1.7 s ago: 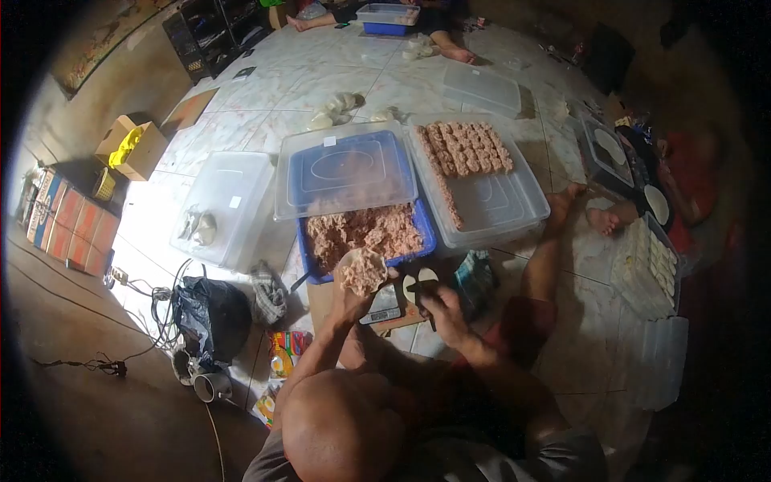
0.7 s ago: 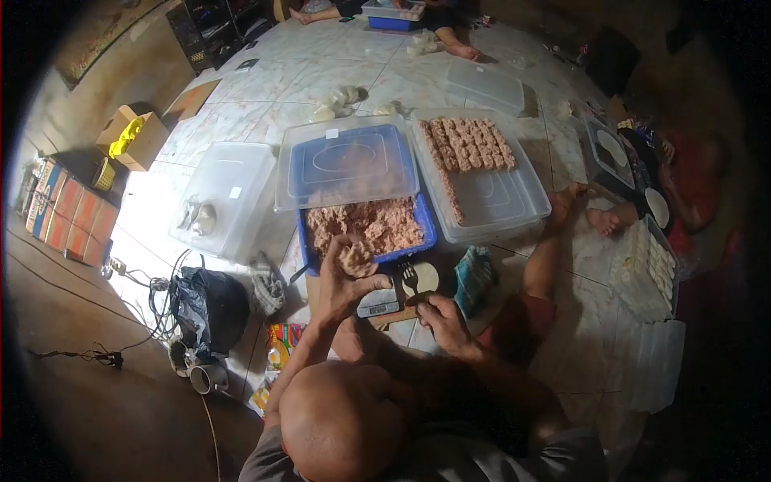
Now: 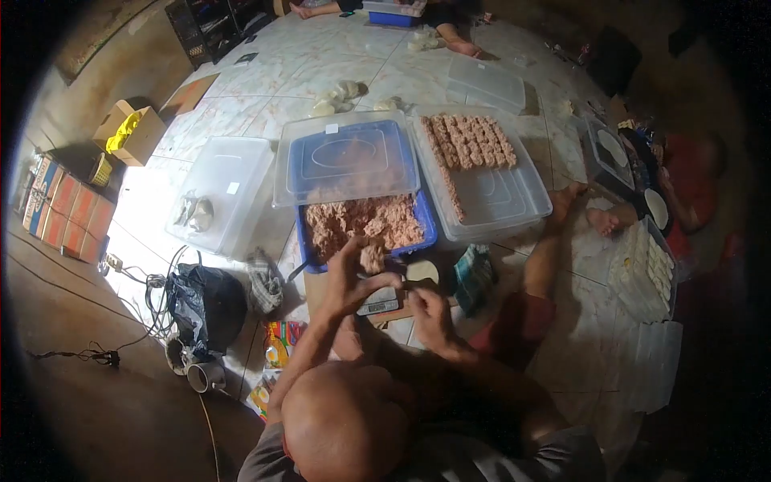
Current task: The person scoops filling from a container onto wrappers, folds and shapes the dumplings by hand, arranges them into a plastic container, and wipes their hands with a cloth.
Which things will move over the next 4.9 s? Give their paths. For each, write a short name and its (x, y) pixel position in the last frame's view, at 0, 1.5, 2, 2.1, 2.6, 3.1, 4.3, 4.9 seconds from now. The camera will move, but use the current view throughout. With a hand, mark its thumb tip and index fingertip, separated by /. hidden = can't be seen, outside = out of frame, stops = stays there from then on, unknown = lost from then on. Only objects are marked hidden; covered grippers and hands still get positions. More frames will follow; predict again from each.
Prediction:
metal fork: (407, 287) (406, 290) (406, 253) (410, 256) (412, 276) (416, 276) (402, 271) (404, 282)
meat dumpling in round wrapper: (372, 257) (380, 272) (376, 277) (363, 275) (384, 277) (383, 274) (384, 267) (386, 278)
left hand: (400, 281)/(376, 250) (396, 279)/(389, 262) (397, 292)/(387, 269) (394, 289)/(380, 263) (394, 287)/(387, 273) (397, 294)/(388, 270) (399, 278)/(386, 259) (396, 279)/(384, 262)
right hand: (411, 298)/(409, 296) (430, 298)/(431, 295) (420, 260)/(418, 262) (418, 267)/(416, 270) (444, 295)/(437, 289) (443, 289)/(441, 287) (430, 285)/(429, 283) (430, 289)/(428, 286)

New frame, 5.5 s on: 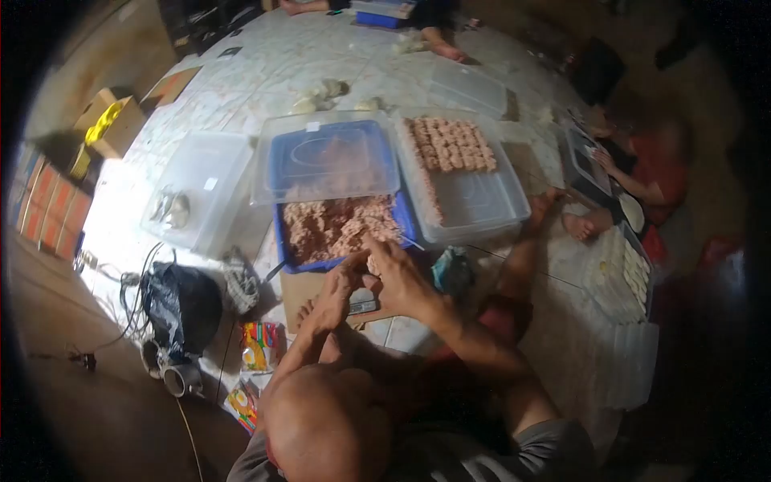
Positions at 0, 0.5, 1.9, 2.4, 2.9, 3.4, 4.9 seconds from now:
meat dumpling in round wrapper: (370, 281) (458, 210) (474, 183) (472, 194) (468, 194) (468, 195) (448, 189)
left hand: (352, 270)/(362, 254) (399, 302)/(398, 298) (395, 305)/(390, 299) stops
right hand: (366, 278)/(371, 235) (456, 222)/(461, 221) (465, 201)/(460, 190) (456, 210)/(458, 196) (443, 212)/(443, 205) (449, 219)/(446, 214) (440, 209)/(440, 199)

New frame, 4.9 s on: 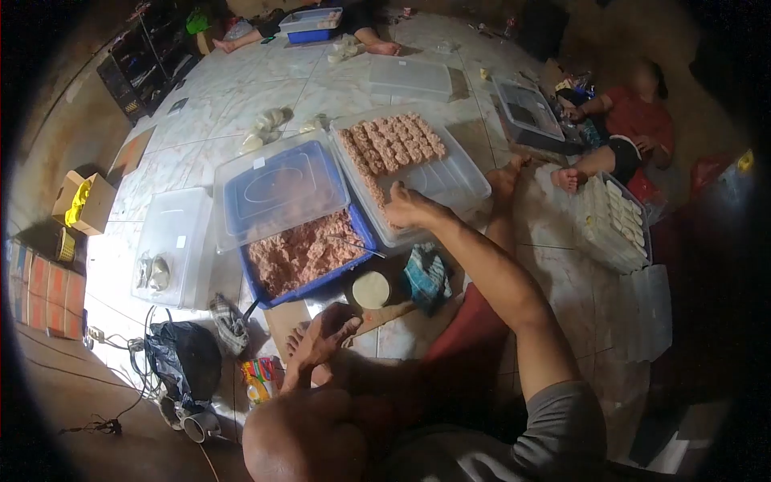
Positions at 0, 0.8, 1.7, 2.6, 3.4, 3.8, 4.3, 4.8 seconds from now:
metal fork: (361, 248) (361, 248) (361, 248) (339, 234) (321, 251) (306, 247) (317, 301) (329, 316)
meat dumpling in round wrapper: hidden hidden hidden hidden (340, 340) (335, 324) (294, 293) (309, 303)
left hand: (360, 321)/(356, 316) (362, 322)/(359, 317) (362, 321)/(359, 317) (374, 305)/(369, 295) (346, 325)/(346, 324) (322, 310)/(330, 310) (249, 283)/(295, 260) (269, 285)/(316, 273)
right hand: (393, 211)/(393, 200) (372, 161)/(377, 154) (377, 187)/(393, 186) (338, 236)/(342, 232) (332, 243)/(328, 243) (318, 241)/(319, 243) (350, 307)/(336, 302) (363, 316)/(353, 313)

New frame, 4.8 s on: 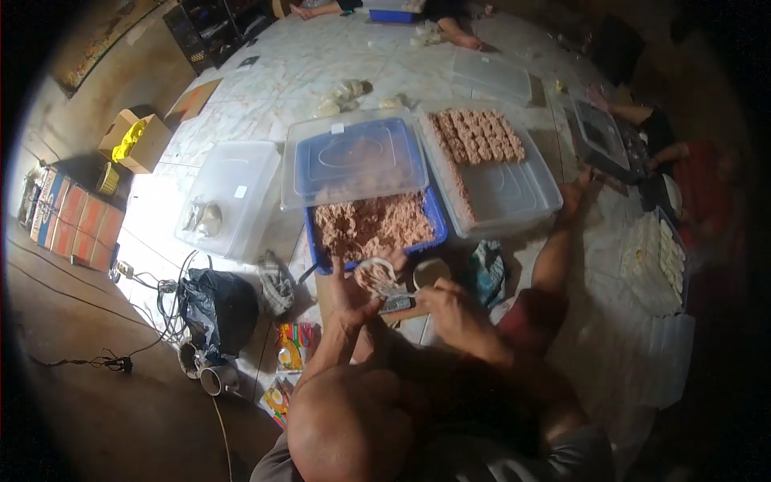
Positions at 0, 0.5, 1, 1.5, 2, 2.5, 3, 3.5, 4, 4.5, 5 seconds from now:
metal fork: (396, 294) (400, 270) (418, 265) (418, 236) (412, 276) (419, 287) (429, 273) (414, 280) (446, 245) (477, 208) (404, 248)
meat dumpling in round wrapper: (375, 277) (376, 273) (381, 276) (395, 265) (371, 257) (369, 262) (370, 254) (380, 264) (375, 272) (361, 296) (368, 275)
left hand: (337, 251)/(388, 248) (330, 254)/(379, 246) (342, 250)/(382, 253) (407, 280)/(404, 246) (405, 263)/(381, 249) (399, 271)/(377, 246) (404, 277)/(378, 246) (409, 283)/(390, 256) (407, 289)/(385, 263) (386, 313)/(371, 297) (392, 284)/(377, 270)
right hand: (431, 300)/(420, 295) (434, 285)/(424, 275) (429, 284)/(432, 278) (411, 255)/(412, 243) (430, 286)/(428, 284) (430, 306)/(427, 311) (438, 294)/(435, 298) (428, 300)/(427, 294) (409, 306)/(403, 298) (438, 223)/(439, 223) (424, 250)/(423, 248)

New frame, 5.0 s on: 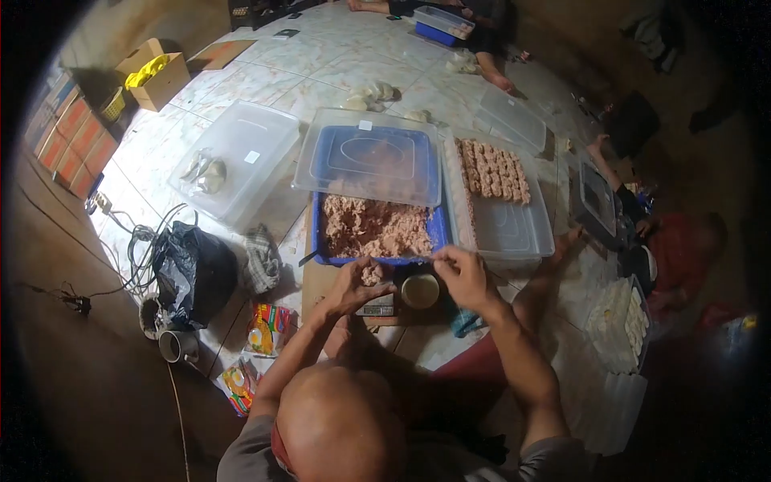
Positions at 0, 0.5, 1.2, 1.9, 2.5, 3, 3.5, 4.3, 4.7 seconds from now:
metal fork: (418, 257) (404, 277) (431, 274) (405, 274) (400, 280) (402, 283) (400, 223) (416, 239) (416, 239)
meat dumpling in round wrapper: (372, 275) (381, 268) (377, 265) (384, 267) (384, 268) (381, 272) (404, 258) (483, 229) (484, 235)
left hand: (395, 289)/(382, 272) (398, 286)/(388, 264) (402, 282)/(391, 259) (395, 281)/(389, 254) (396, 275)/(392, 254) (397, 291)/(393, 260) (407, 276)/(401, 244) (421, 314)/(419, 305) (416, 306)/(423, 294)
right hand: (438, 263)/(435, 261) (436, 285)/(433, 281) (440, 289)/(437, 284) (435, 287)/(435, 289) (431, 292)/(431, 292) (435, 289)/(436, 292) (406, 256)/(422, 236) (484, 225)/(488, 245) (446, 215)/(449, 211)

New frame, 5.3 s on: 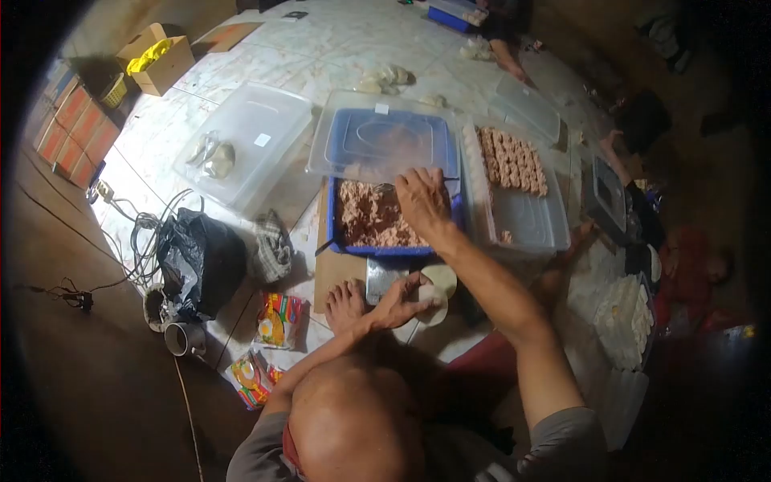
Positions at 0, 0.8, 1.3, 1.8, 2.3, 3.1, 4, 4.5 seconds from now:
metal fork: (416, 183) (414, 215) (431, 224) (416, 248) (421, 268) (430, 281) (441, 281) (431, 294)
meat dumpling in round wrapper: (431, 305) (414, 305) (415, 293) (401, 236) (400, 252) (414, 274) (424, 258) (421, 267)
left hand: (437, 303)/(432, 291) (422, 296)/(418, 290) (398, 265)/(418, 276) (355, 209)/(412, 206) (358, 220)/(414, 228) (388, 234)/(431, 251) (443, 262)/(440, 247) (446, 285)/(432, 259)
right hand: (401, 189)/(401, 187) (431, 218)/(423, 219) (449, 226)/(446, 221) (432, 270)/(425, 252) (442, 277)/(442, 273) (440, 296)/(450, 285) (451, 293)/(447, 289) (437, 297)/(431, 297)

